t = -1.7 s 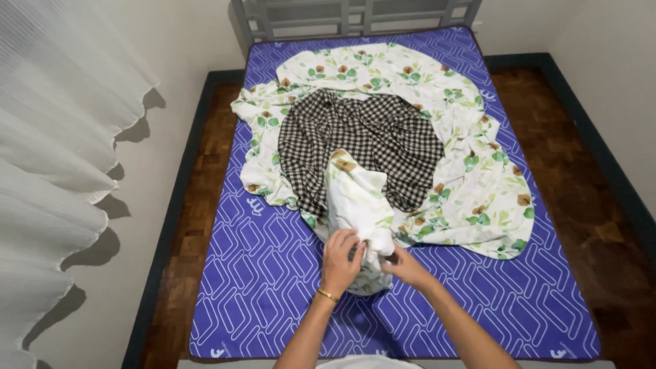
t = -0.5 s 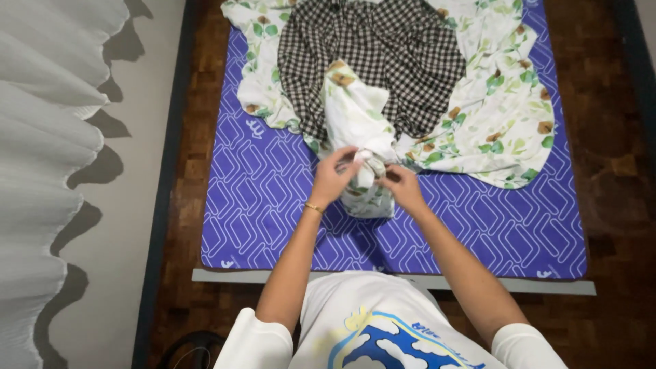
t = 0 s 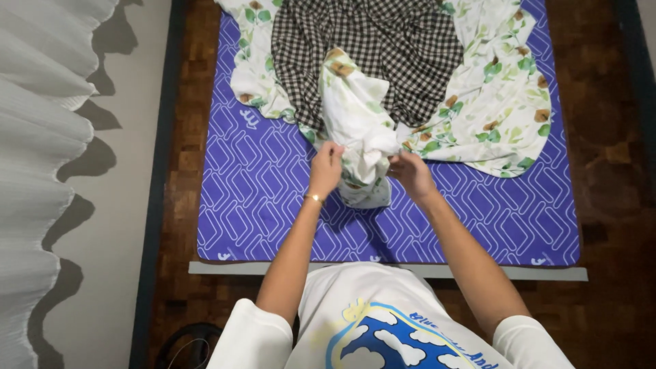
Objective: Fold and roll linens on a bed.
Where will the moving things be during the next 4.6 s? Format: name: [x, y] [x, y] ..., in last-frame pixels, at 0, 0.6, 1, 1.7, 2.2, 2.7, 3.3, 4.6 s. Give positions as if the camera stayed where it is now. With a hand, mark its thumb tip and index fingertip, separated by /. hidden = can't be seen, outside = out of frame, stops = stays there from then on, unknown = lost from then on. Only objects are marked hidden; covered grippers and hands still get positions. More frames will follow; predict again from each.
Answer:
pillow in white floral pillowcase: [359, 130] [352, 137] [362, 133] [357, 127] [357, 128] [363, 122] [371, 138] [381, 170]
left hand: [341, 149]/[340, 151] [309, 131]/[313, 134] [323, 129]/[321, 130] [327, 144]/[326, 146] [316, 139]/[319, 141] [326, 127]/[326, 133] [353, 154]/[352, 156] [357, 140]/[361, 136]
right hand: [400, 153]/[389, 159] [383, 174]/[378, 167] [388, 165]/[383, 153] [373, 170]/[378, 161] [381, 168]/[379, 162] [393, 137]/[389, 137] [387, 154]/[392, 153] [381, 163]/[379, 134]

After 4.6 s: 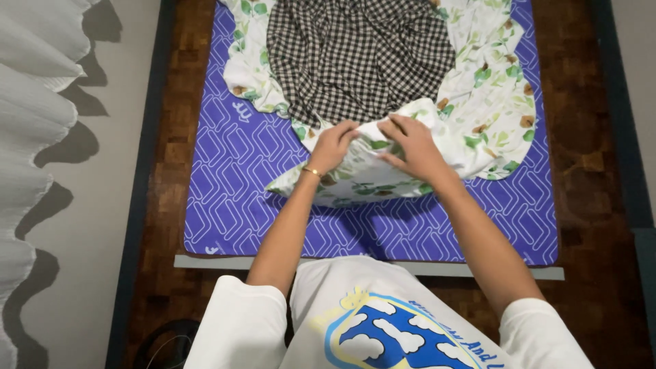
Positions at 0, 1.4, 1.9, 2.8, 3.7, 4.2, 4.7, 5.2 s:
pillow in white floral pillowcase: [379, 161] [354, 158] [354, 180] [369, 186] [371, 177] [381, 179] [377, 182] [365, 175]
left hand: [357, 131]/[360, 127] [341, 152]/[338, 152] [350, 183]/[347, 181] [302, 164]/[303, 149] [308, 141]/[317, 129] [301, 145]/[299, 151] [316, 156]/[314, 153] [324, 159]/[322, 159]
right hand: [380, 155]/[379, 126] [418, 135]/[417, 132] [373, 183]/[372, 171] [375, 184]/[373, 181] [386, 188]/[388, 185] [389, 181]/[393, 177] [385, 183]/[390, 177] [402, 186]/[407, 179]

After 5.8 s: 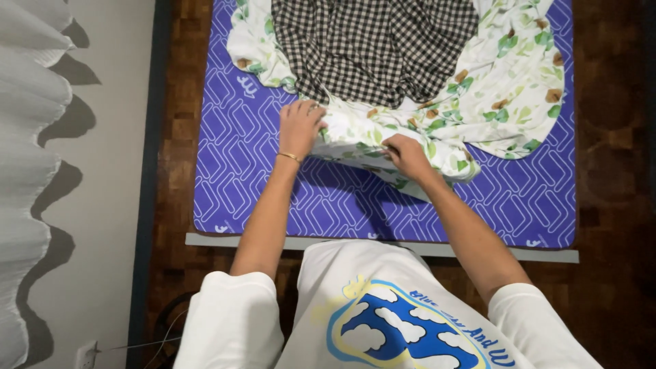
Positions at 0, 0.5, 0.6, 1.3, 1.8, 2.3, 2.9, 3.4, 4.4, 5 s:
pillow in white floral pillowcase: [382, 151] [390, 152] [393, 154] [404, 162] [402, 165] [399, 165] [385, 168] [366, 156] [366, 147] [399, 113]
left hand: [326, 122]/[327, 113] [317, 126]/[314, 125] [320, 127]/[318, 127] [322, 143]/[323, 134] [344, 146]/[343, 144] [327, 143]/[322, 144] [351, 154]/[356, 152] [336, 154]/[334, 148] [356, 123]/[349, 122] [395, 116]/[392, 88]
right hand: [386, 151]/[383, 144] [382, 148]/[385, 143] [385, 153]/[388, 149] [374, 163]/[376, 157] [378, 164]/[375, 154] [385, 158]/[378, 150] [378, 166]/[376, 156] [403, 151]/[406, 147] [425, 137]/[432, 132] [405, 108]/[405, 103]

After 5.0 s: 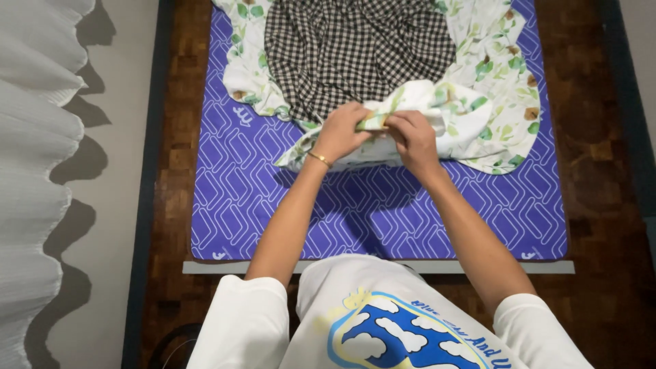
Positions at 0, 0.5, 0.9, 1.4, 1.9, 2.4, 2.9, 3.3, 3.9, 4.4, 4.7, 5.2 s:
pillow in white floral pillowcase: [381, 131] [365, 122] [365, 118] [363, 112] [364, 119] [358, 108] [347, 114] [349, 124] [351, 129] [349, 129] [349, 131] [349, 137]
left hand: [378, 135]/[373, 110] [355, 110]/[354, 100] [353, 103]/[333, 89] [323, 98]/[323, 85] [327, 98]/[309, 93] [312, 93]/[306, 96] [319, 91]/[312, 94] [328, 97]/[319, 101] [349, 116]/[339, 105] [346, 155]/[344, 115] [347, 155]/[343, 114] [348, 161]/[336, 114]
right hand: [385, 125]/[385, 121] [416, 133]/[423, 114] [406, 134]/[406, 126] [432, 121]/[444, 110] [456, 105]/[458, 106] [455, 88]/[457, 88] [372, 135]/[377, 105] [361, 148]/[368, 113] [363, 158]/[362, 118] [361, 157]/[360, 121] [350, 159]/[345, 121] [350, 159]/[337, 121]

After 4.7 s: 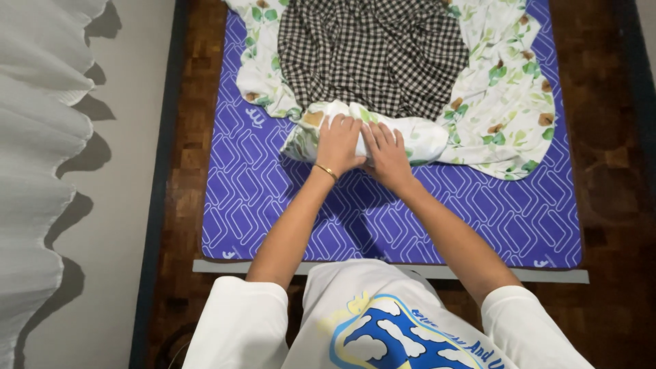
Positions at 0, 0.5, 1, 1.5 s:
pillow in white floral pillowcase: [364, 136] [364, 142] [365, 146] [358, 150]
left hand: [361, 160]/[359, 119] [362, 166]/[353, 119] [355, 152]/[337, 125] [355, 151]/[341, 133]
right hand: [364, 164]/[361, 126] [364, 164]/[353, 126] [366, 161]/[353, 131] [367, 160]/[344, 127]

